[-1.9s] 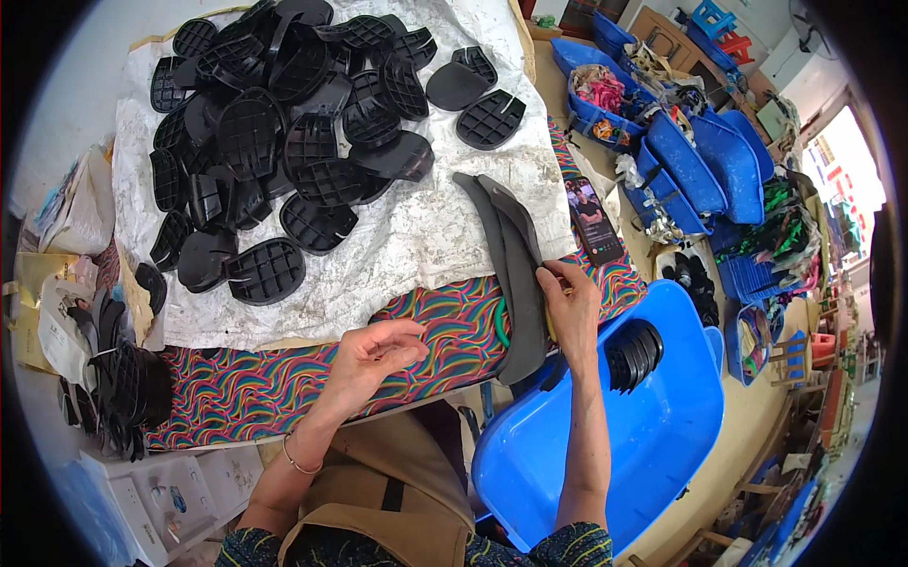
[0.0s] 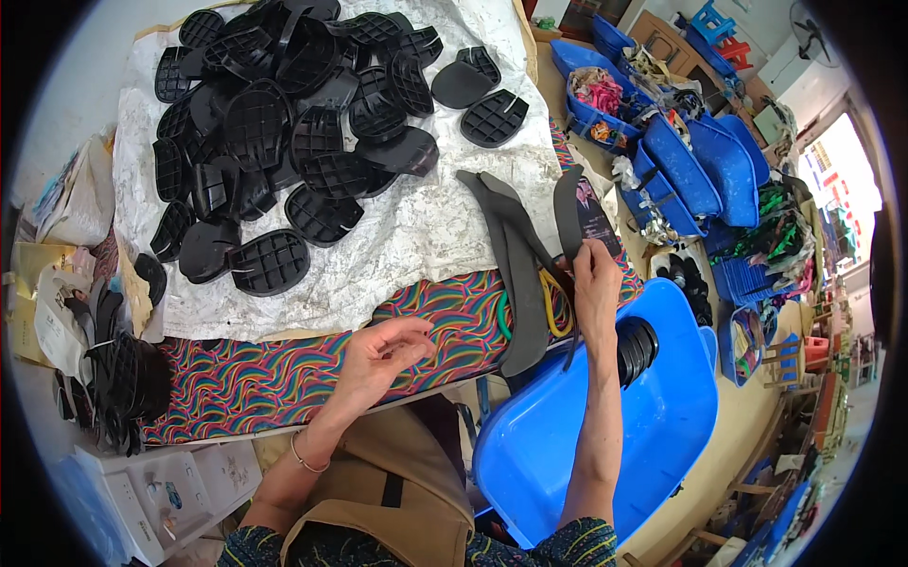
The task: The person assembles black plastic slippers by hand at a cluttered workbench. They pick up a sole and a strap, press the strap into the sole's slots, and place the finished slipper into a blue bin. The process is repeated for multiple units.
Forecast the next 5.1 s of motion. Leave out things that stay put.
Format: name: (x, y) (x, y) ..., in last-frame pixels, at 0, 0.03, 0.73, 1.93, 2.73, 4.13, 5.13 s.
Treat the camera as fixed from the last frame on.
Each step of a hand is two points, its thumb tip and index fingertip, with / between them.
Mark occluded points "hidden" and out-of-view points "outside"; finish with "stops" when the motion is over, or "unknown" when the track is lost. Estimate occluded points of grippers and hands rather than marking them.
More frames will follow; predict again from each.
black plastic heel piece: (270, 262) (270, 262) (270, 262) (275, 261) (252, 249) (325, 367) (361, 366)
long black curved strap: (572, 252) (571, 252) (705, 315) (364, 357) (357, 350) (393, 344) (402, 349)
left hand: (426, 348)/(431, 325) (428, 347)/(431, 323) (538, 323)/(538, 282) (322, 264)/(294, 243) (275, 230)/(271, 232) (315, 362)/(289, 334) (357, 348)/(364, 323)
right hand: (579, 254)/(580, 249) (581, 254)/(582, 247) (725, 302)/(712, 301) (354, 307)/(364, 317) (351, 311)/(350, 301) (393, 342)/(388, 349) (398, 337)/(393, 313)

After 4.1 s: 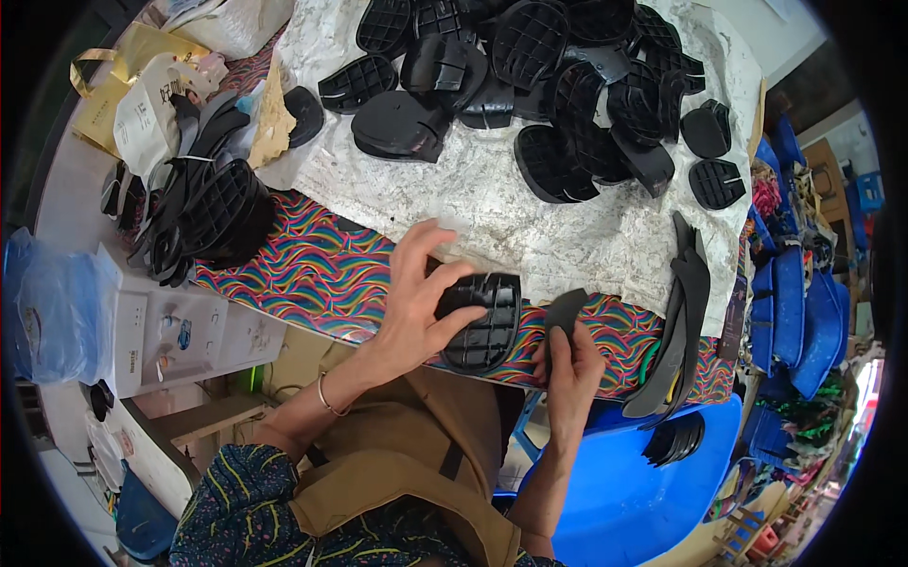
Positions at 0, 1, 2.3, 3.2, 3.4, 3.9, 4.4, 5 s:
black plastic heel piece: (480, 320) (516, 338) (537, 334) (470, 388) (471, 389) (475, 407) (473, 395) (495, 365)
long black curved strap: (556, 333) (556, 340) (556, 380) (500, 387) (504, 392) (526, 397) (525, 374) (534, 314)
left hand: (471, 309)/(469, 270) (527, 321)/(540, 298) (540, 306)/(542, 281) (462, 390)/(493, 353) (456, 388)/(502, 349) (484, 399)/(531, 351) (482, 381)/(501, 346) (510, 341)/(514, 297)
right hand: (558, 332)/(547, 335) (562, 329)/(565, 302) (545, 392)/(534, 383) (517, 395)/(514, 369) (524, 415)/(515, 408) (586, 400)/(593, 388) (560, 410)/(569, 398) (529, 390)/(533, 386)

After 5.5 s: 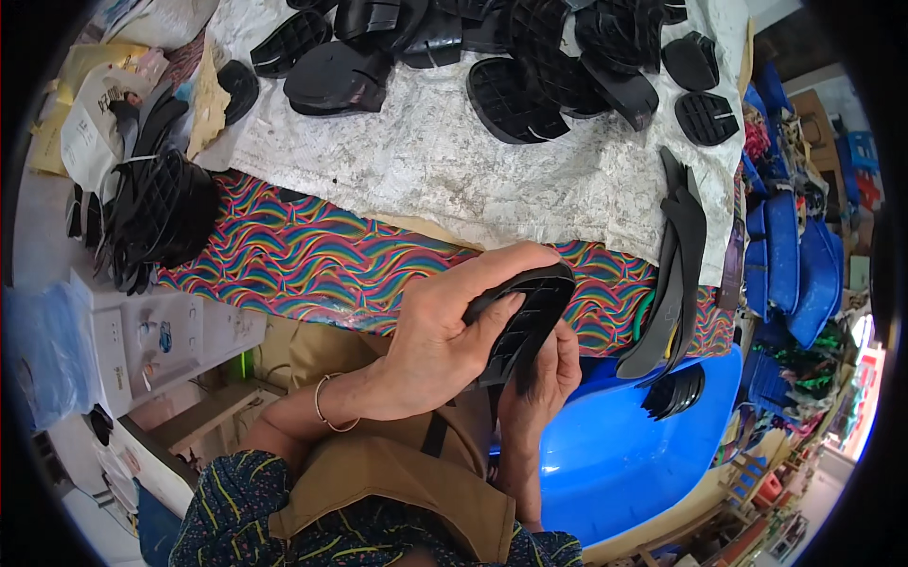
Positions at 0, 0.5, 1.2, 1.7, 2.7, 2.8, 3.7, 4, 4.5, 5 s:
black plastic heel piece: (516, 323) (514, 314) (520, 309) (542, 338) (497, 317) (502, 316) (549, 329) (579, 325) (574, 335) (549, 346)
long black curved strap: (558, 275) (556, 261) (557, 252) (589, 305) (520, 255) (525, 256) (579, 261) (605, 256) (607, 277) (583, 295)
left hand: (519, 299)/(544, 256) (511, 292)/(538, 248) (527, 287)/(544, 241) (533, 318)/(559, 284) (493, 293)/(484, 248) (506, 297)/(493, 248) (520, 275)/(543, 226) (529, 313)/(542, 288) (535, 312)/(540, 289) (550, 295)/(552, 284)
right hand: (542, 337)/(545, 310) (563, 331)/(563, 301) (521, 359)/(528, 331) (517, 379)/(533, 336) (547, 341)/(530, 320) (553, 332)/(538, 305) (611, 314)/(584, 300) (642, 322)/(612, 307) (626, 339)/(610, 312) (601, 345)/(589, 316)

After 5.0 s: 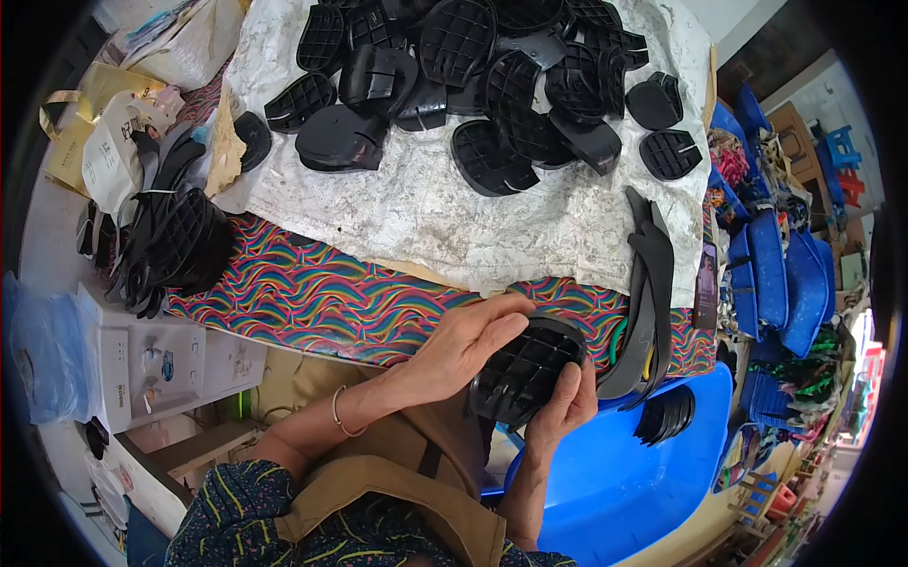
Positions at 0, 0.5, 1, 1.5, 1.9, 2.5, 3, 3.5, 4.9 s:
black plastic heel piece: (526, 369) (499, 353) (463, 391) (471, 373) (482, 371) (485, 368) (491, 351) (494, 335) (496, 362)
long black curved strap: (553, 322) (521, 302) (494, 341) (500, 319) (506, 324) (508, 320) (513, 300) (509, 289) (499, 357)
left hand: (521, 320)/(524, 313) (513, 347)/(522, 281) (483, 382)/(525, 312) (487, 365)/(518, 296) (491, 362)/(507, 290) (494, 355)/(508, 288) (499, 344)/(500, 280) (487, 328)/(479, 280) (495, 363)/(517, 280)
right hand: (574, 366)/(564, 343) (547, 358)/(539, 333) (513, 355)/(504, 340) (533, 352)/(525, 327) (535, 362)/(532, 332) (531, 344)/(539, 322) (550, 349)/(552, 315) (509, 361)/(513, 341) (486, 370)/(502, 339)

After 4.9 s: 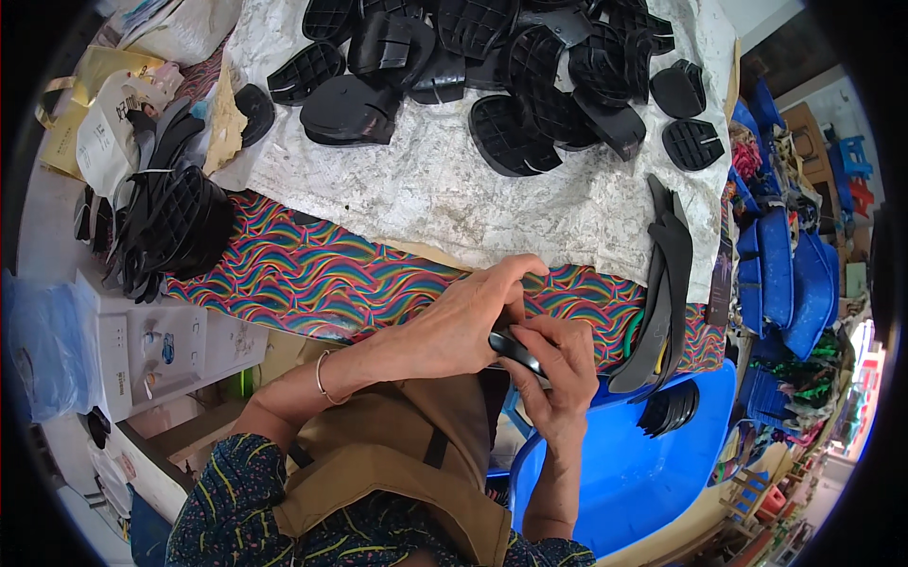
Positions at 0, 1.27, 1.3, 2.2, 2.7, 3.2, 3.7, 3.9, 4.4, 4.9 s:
black plastic heel piece: (514, 354) (527, 327) (528, 325) (555, 323) (525, 316) (530, 321) (525, 318) (514, 320) (538, 319) (559, 320)
long black curved strap: (516, 349) (532, 316) (533, 315) (532, 371) (526, 312) (530, 317) (525, 313) (514, 315) (536, 261) (553, 266)
left hand: (511, 354)/(539, 268) (508, 322)/(514, 288) (509, 321)/(513, 286) (530, 316)/(520, 271) (494, 322)/(528, 287) (503, 323)/(532, 296) (505, 325)/(529, 298) (491, 326)/(513, 306) (505, 369)/(531, 375) (516, 310)/(532, 316)
right hand: (502, 362)/(521, 331) (522, 337)/(538, 302) (522, 337)/(538, 301) (604, 323)/(596, 294) (529, 333)/(544, 309) (539, 323)/(556, 311) (540, 324)/(550, 326) (530, 347)/(534, 366) (591, 327)/(555, 299) (598, 359)/(585, 319)

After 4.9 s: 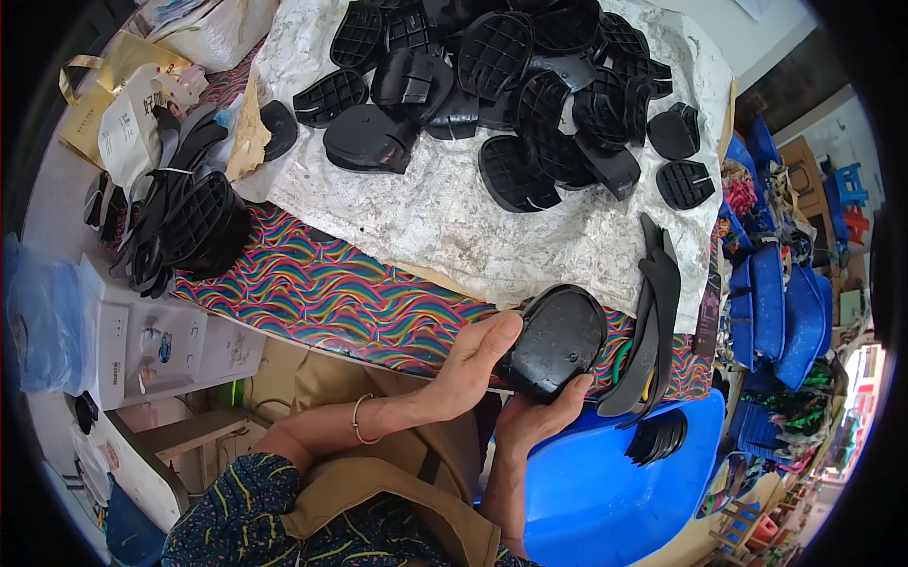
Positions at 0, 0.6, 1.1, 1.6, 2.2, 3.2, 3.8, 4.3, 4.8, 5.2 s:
black plastic heel piece: (552, 343) (546, 357) (541, 366) (528, 381) (506, 389) (482, 353) (492, 316) (487, 309) (459, 295) (250, 145)
left hand: (513, 330)/(527, 338) (524, 327)/(523, 335) (531, 338)/(546, 343) (518, 362)/(530, 359) (526, 354)/(537, 352) (482, 298)/(533, 312) (481, 270)/(523, 264) (470, 257)/(511, 254) (451, 230)/(483, 237) (290, 179)/(241, 122)
right hand: (587, 380)/(575, 345) (581, 391)/(570, 356) (587, 388)/(568, 357) (584, 389)/(556, 370) (566, 381)/(535, 369) (537, 367)/(509, 336) (515, 361)/(551, 322) (498, 348)/(535, 310) (532, 327)/(540, 305) (447, 310)/(444, 301)

